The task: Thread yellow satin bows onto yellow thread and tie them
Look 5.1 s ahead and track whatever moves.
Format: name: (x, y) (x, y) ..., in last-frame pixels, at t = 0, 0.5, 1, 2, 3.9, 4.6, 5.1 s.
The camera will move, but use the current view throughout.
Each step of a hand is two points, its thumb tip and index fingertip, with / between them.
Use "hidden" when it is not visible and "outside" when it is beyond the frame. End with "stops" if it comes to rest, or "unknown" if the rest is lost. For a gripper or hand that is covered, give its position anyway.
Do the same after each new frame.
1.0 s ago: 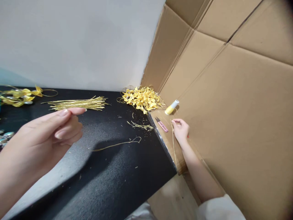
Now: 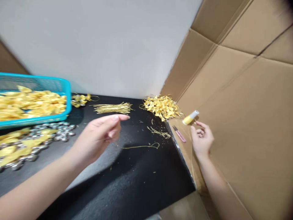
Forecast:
yellow thread with looped end: (136, 147) (139, 148) (115, 143) (109, 149) hidden hidden (132, 151)
length of yellow thread: (192, 159) (177, 161) (173, 166) (161, 186) (156, 160) (156, 183) (155, 218)
left hand: (121, 117)/(127, 118) (126, 121)/(131, 122) (76, 91)/(81, 89) (148, 157)/(153, 160) unknown
right hand: (191, 127)/(194, 123) (177, 139)/(179, 139) (154, 154)/(156, 156) (155, 147)/(158, 151) (177, 175)/(179, 185) (178, 217)/(174, 209) (126, 175)/(130, 167)

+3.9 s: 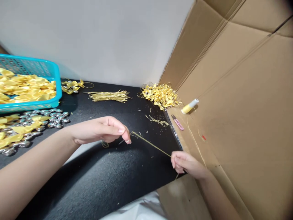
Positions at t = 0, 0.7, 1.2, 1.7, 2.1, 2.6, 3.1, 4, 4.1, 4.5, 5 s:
yellow thread with looped end: hidden hidden (128, 137) (125, 136) (125, 137) (130, 135) (133, 134) (132, 134) stops
length of yellow thread: (153, 145) (154, 162) (155, 188) (141, 175) (145, 179) (160, 184) (184, 151) (185, 151) stops
sewing needle: hidden hidden (116, 154) (115, 153) (116, 154) (125, 154) hidden hidden hidden hidden hidden
right hand: (174, 159)/(175, 169) (173, 195)/(169, 188) (122, 160)/(126, 152) (110, 173)/(112, 157) (123, 155)/(122, 148) (136, 148)/(135, 148) (190, 120)/(190, 120) (187, 121)/(186, 120) (187, 120)/(187, 120) (189, 120)/(190, 121) (189, 119)/(191, 121)

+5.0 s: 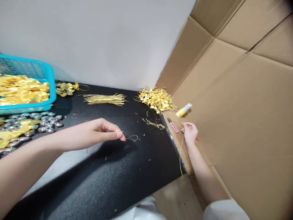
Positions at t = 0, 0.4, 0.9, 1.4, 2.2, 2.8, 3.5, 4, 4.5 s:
yellow thread with looped end: (129, 138) (129, 138) (129, 138) (129, 139) (106, 145) (91, 136) (92, 146) (102, 141) (123, 125)
length of yellow thread: (181, 151) (181, 150) (181, 150) (181, 150) (183, 138) stops
sewing needle: hidden hidden hidden hidden hidden hidden hidden (100, 91) (147, 67)
left hand: (123, 135)/(123, 143) (123, 135)/(123, 142) (124, 135)/(123, 142) (123, 136)/(123, 142) (108, 117)/(95, 136) (71, 80)/(87, 82) (87, 95)/(101, 94) (79, 108)/(98, 103) (34, 128)/(18, 139)
right hand: (183, 122)/(185, 124) (182, 124)/(184, 125) (180, 124)/(183, 126) (186, 124)/(188, 124) (95, 118)/(95, 112) (76, 96)/(77, 90) (74, 107)/(73, 102) (94, 94)/(97, 98) (140, 75)/(143, 71)

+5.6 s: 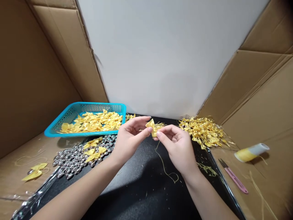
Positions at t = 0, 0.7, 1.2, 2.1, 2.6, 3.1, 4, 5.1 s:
yellow thread with looped end: (163, 163) (161, 163) (162, 166) (163, 167) (163, 167) (163, 168) (156, 160) (163, 167)
yellow satin bow: (154, 127) (153, 128) (152, 129) (152, 129) (151, 129) (151, 129) (152, 134) (151, 135)
left hand: (153, 129)/(151, 118) (151, 131)/(149, 130) (152, 132)/(148, 132) (150, 133)/(148, 135) (147, 135)/(148, 139) (148, 136)/(147, 133) (149, 141)/(152, 145) (151, 136)/(152, 141)
right hand: (156, 132)/(157, 133) (161, 134)/(159, 137) (159, 138)/(159, 144) (159, 139)/(159, 144) (159, 136)/(158, 140) (159, 136)/(157, 140) (157, 137)/(154, 141) (154, 134)/(154, 136)

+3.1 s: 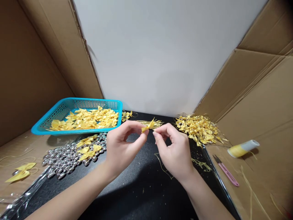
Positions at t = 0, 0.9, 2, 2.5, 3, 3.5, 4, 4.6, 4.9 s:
yellow thread with looped end: (161, 165) (154, 157) (160, 164) (160, 162) (159, 160) (159, 156) (179, 122) (188, 119) (168, 141)
sewing needle: (153, 130) hidden hidden hidden hidden (167, 119) (232, 100) (253, 100) hidden
yellow satin bow: (149, 126) (150, 132) (149, 133) (150, 130) (152, 129) (154, 132) (152, 133) (149, 134) (148, 131)
left hand: (146, 133)/(145, 131) (147, 138)/(150, 143) (149, 134)/(149, 138) (146, 131)/(148, 134) (149, 132)/(149, 135) (149, 133)/(149, 137) (148, 135)/(148, 136) (147, 136)/(145, 136) (148, 134)/(144, 134)
right hand: (157, 134)/(155, 137) (155, 134)/(152, 139) (152, 131)/(152, 133) (152, 130)/(152, 128) (152, 127)/(152, 128) (170, 114)/(171, 116) (220, 102)/(217, 105) (242, 102)/(243, 104) (194, 109)/(196, 115)

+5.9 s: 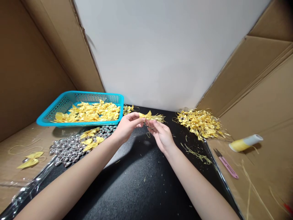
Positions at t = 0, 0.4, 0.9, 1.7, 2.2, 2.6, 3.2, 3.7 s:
yellow thread with looped end: (148, 133) (148, 133) (142, 130) (159, 125) (170, 120) (173, 122) (184, 123) (176, 127)
yellow satin bow: (146, 116) (146, 115) (138, 111) (133, 110) (139, 119) (142, 122) (146, 129) (148, 126)
left hand: (147, 119)/(143, 119) (147, 119)/(141, 120) (140, 114)/(135, 116) (135, 113)/(130, 116) (140, 121)/(140, 121) (142, 125)/(141, 125) (146, 132)/(144, 132) (150, 128)/(145, 125)
right hand: (154, 120)/(150, 121) (154, 121)/(150, 121) (152, 122)/(149, 122) (192, 111)/(183, 114) (234, 102)/(225, 110) (251, 106)/(274, 109) (264, 104)/(285, 96) (231, 110)/(236, 107)

